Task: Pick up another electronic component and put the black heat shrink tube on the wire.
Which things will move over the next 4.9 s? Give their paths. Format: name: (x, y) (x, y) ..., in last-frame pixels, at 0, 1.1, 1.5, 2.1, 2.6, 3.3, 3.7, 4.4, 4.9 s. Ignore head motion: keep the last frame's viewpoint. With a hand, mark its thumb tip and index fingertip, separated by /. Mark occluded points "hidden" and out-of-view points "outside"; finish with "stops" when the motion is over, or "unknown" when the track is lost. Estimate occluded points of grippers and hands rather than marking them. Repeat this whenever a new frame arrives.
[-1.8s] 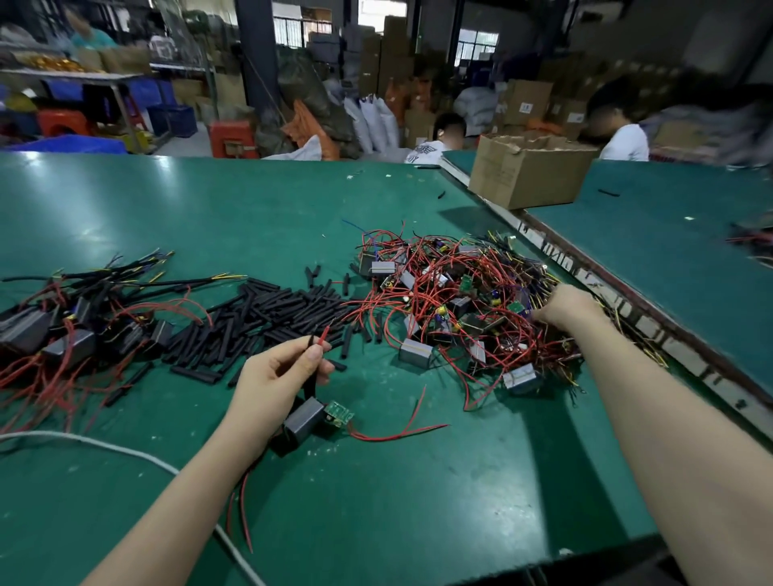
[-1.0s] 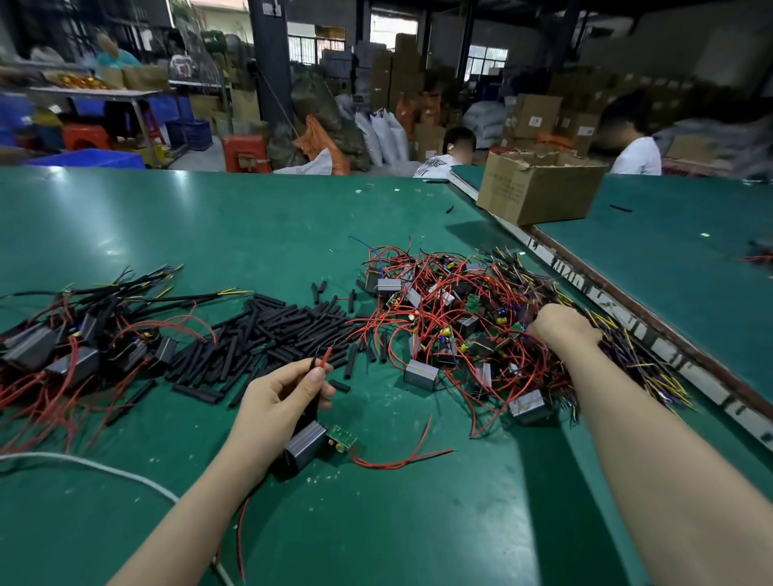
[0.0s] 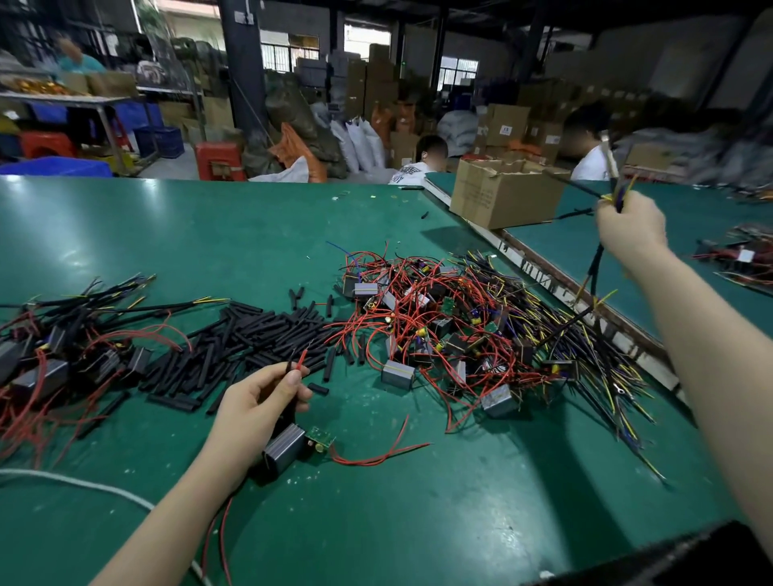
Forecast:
black sheathed cable with colored wire ends: (608, 230) (400, 311) (364, 372) (355, 375) (343, 405) (343, 405) (343, 405) (343, 405) (338, 392)
small bunch of black sheathed cables: (606, 236) (446, 339) (433, 401) (421, 436) (386, 369) (389, 310) (421, 416) (428, 404) (448, 409)
right hand: (607, 200)/(609, 214) (425, 278)/(428, 299) (394, 350)/(394, 337) (401, 428)/(399, 380) (403, 373)/(396, 367) (386, 298)/(378, 294) (402, 405)/(409, 414) (431, 410)/(435, 390) (351, 389)/(360, 374)

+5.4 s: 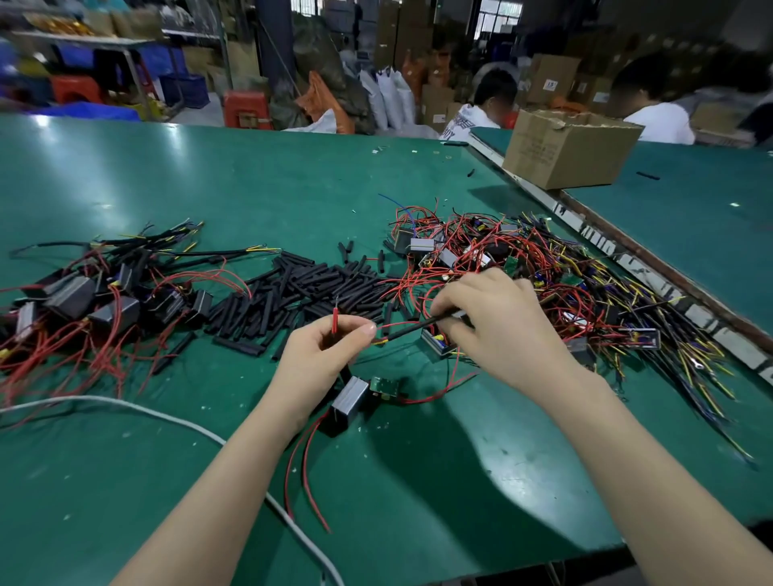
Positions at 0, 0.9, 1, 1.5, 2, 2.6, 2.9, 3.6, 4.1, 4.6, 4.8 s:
black sheathed cable with colored wire ends: (417, 326) (379, 259) (386, 259) (409, 263) (411, 274) (422, 294) (422, 296) (426, 283) stops
left hand: (371, 325)/(373, 330) (353, 312)/(365, 320) (356, 313)/(366, 323) (361, 320)/(367, 333) (360, 325)/(362, 339) (357, 320)/(360, 333) (356, 319)/(361, 333) (344, 313)/(341, 305) (359, 321)/(368, 306) (367, 319)/(375, 309) (367, 322)/(377, 315)
right hand: (441, 315)/(434, 308) (383, 291)/(378, 290) (368, 302)/(366, 309) (378, 302)/(374, 317) (376, 319)/(372, 326) (370, 323)/(376, 323) (370, 324)/(375, 321) (386, 307)/(397, 295) (373, 306)/(393, 294) (385, 300)/(401, 286) (386, 306)/(396, 288)

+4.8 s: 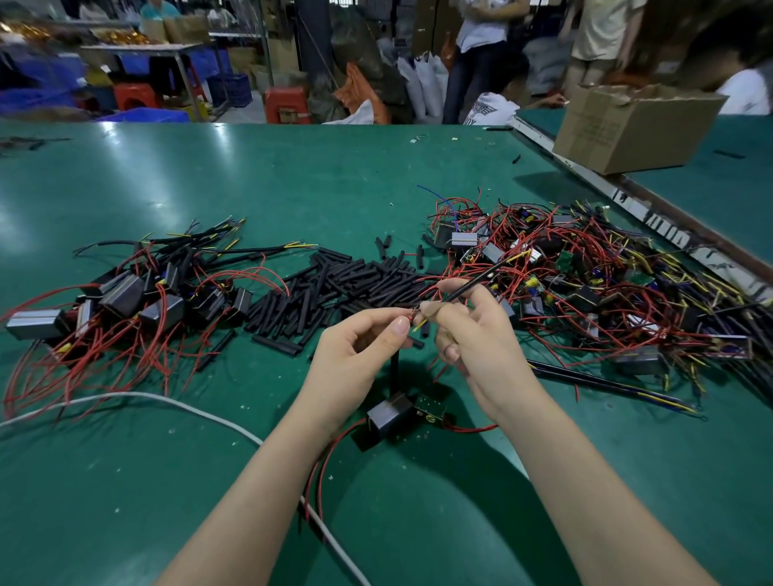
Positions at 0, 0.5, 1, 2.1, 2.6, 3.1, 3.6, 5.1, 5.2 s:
black sheathed cable with colored wire ends: (469, 286) (464, 292) (463, 290) (449, 274) (445, 272) (450, 281) (451, 275) stops
left hand: (406, 324)/(417, 316) (405, 326)/(413, 321) (398, 319)/(405, 317) (388, 322)/(397, 319) (394, 326)/(400, 320) (394, 322)/(400, 316) (397, 325)/(403, 319) (417, 331)/(419, 339) (409, 331)/(414, 338)
right hand: (426, 306)/(438, 287) (425, 312)/(430, 295) (423, 314)/(428, 294) (415, 328)/(396, 315) (420, 327)/(402, 328) (405, 316)/(406, 334) (406, 333)/(411, 329) (403, 343)/(415, 301) (404, 343)/(411, 297)

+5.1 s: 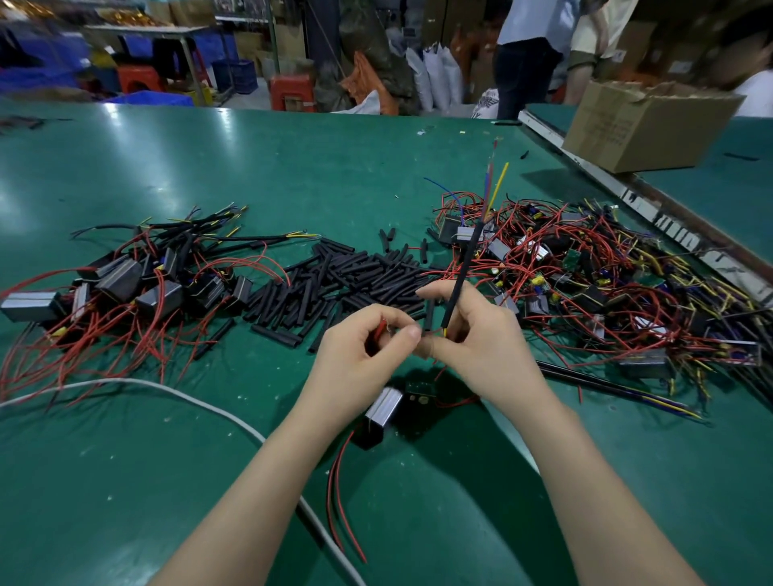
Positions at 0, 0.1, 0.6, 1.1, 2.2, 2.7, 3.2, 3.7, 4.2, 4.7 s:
black sheathed cable with colored wire ends: (463, 274) (461, 273) (468, 271) (499, 265) (483, 269) (474, 273) (467, 276) (464, 276) (463, 276) (449, 284)
left hand: (420, 326)/(422, 335) (411, 326)/(417, 333) (409, 324)/(410, 341) (395, 314)/(414, 297) (393, 319)/(405, 316) (406, 325)/(425, 318) (400, 323)/(412, 314) (402, 325)/(413, 320) (394, 315)/(404, 319) (386, 316)/(394, 321)
right hand: (405, 338)/(419, 295) (407, 338)/(416, 291) (425, 318)/(424, 299) (448, 287)/(458, 278) (427, 294)/(440, 288) (422, 299)/(435, 292) (425, 309)/(427, 291) (423, 310)/(423, 298) (415, 311)/(419, 302) (401, 330)/(401, 328)

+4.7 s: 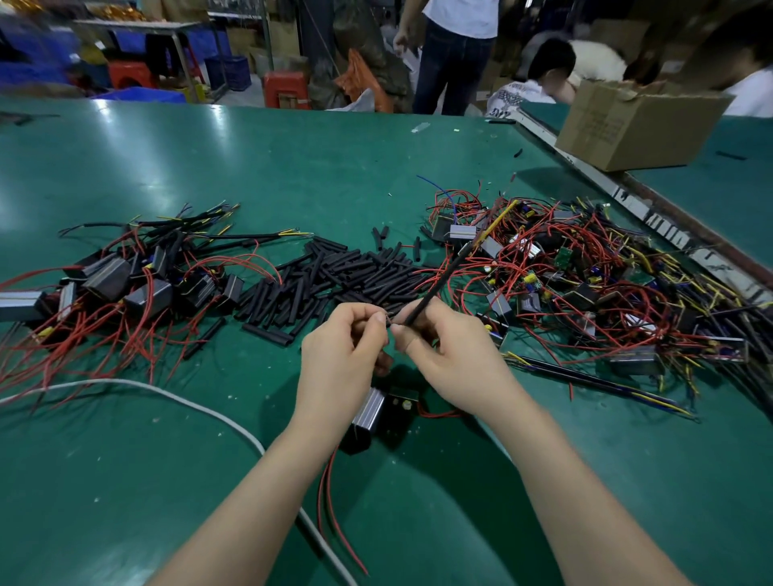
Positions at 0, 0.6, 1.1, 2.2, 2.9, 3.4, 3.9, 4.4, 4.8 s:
grey electronic component with circuit board and red wires: (368, 411) (352, 433) (354, 438) (360, 421) (358, 423) (375, 411) (376, 409) (355, 410) (376, 412)
black sheathed cable with colored wire ends: (441, 282) (423, 293) (446, 273) (456, 275) (467, 298) (467, 285) (475, 282) (465, 302) (478, 278)
left hand: (377, 314)/(385, 319) (392, 335)/(400, 343) (413, 347)/(422, 356) (393, 320)/(406, 327) (400, 325)/(414, 328) (389, 316)/(395, 316) (402, 313)/(403, 321) (389, 308)/(396, 320) (395, 317)/(400, 307)
right hand: (393, 328)/(393, 326) (404, 325)/(400, 321) (419, 322)/(418, 309) (401, 320)/(407, 316) (406, 314)/(409, 320) (401, 305)/(403, 320) (409, 303)/(412, 327) (403, 310)/(404, 317) (411, 300)/(410, 321)

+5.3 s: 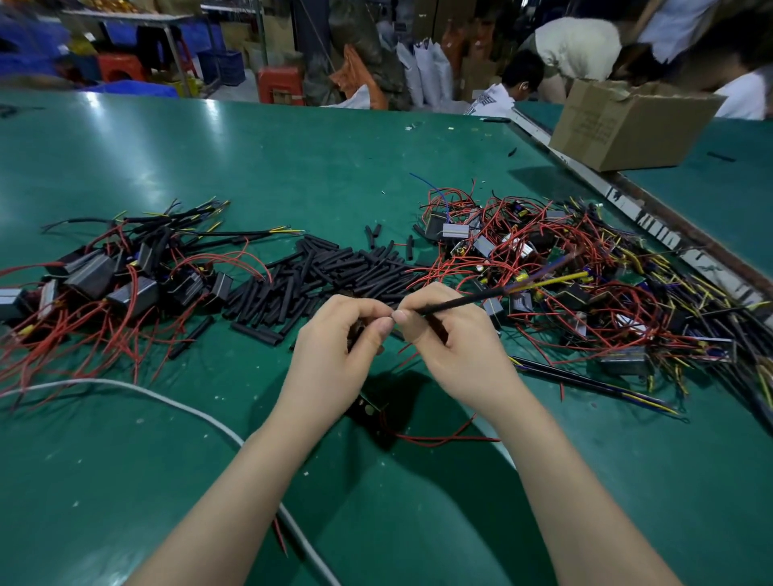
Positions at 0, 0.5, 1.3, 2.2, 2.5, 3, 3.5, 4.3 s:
grey electronic component with circuit board and red wires: (361, 411) (342, 412) (351, 412) (344, 410) (345, 417) (361, 405) (358, 395) (362, 405)
black sheathed cable with colored wire ends: (459, 302) (469, 284) (456, 276) (455, 297) (459, 316) (478, 277) (477, 289) (476, 274)
left hand: (385, 318)/(396, 313) (385, 317)/(404, 322) (395, 330)/(385, 315) (392, 320)/(390, 322) (389, 319)/(393, 326) (382, 305)/(377, 298) (383, 303)/(396, 307) (383, 302)/(385, 296)
right hand: (397, 308)/(397, 318) (402, 302)/(400, 314) (395, 307)/(398, 334) (398, 309)/(398, 321) (398, 307)/(396, 318) (404, 292)/(404, 311) (399, 296)/(396, 309) (406, 292)/(401, 314)

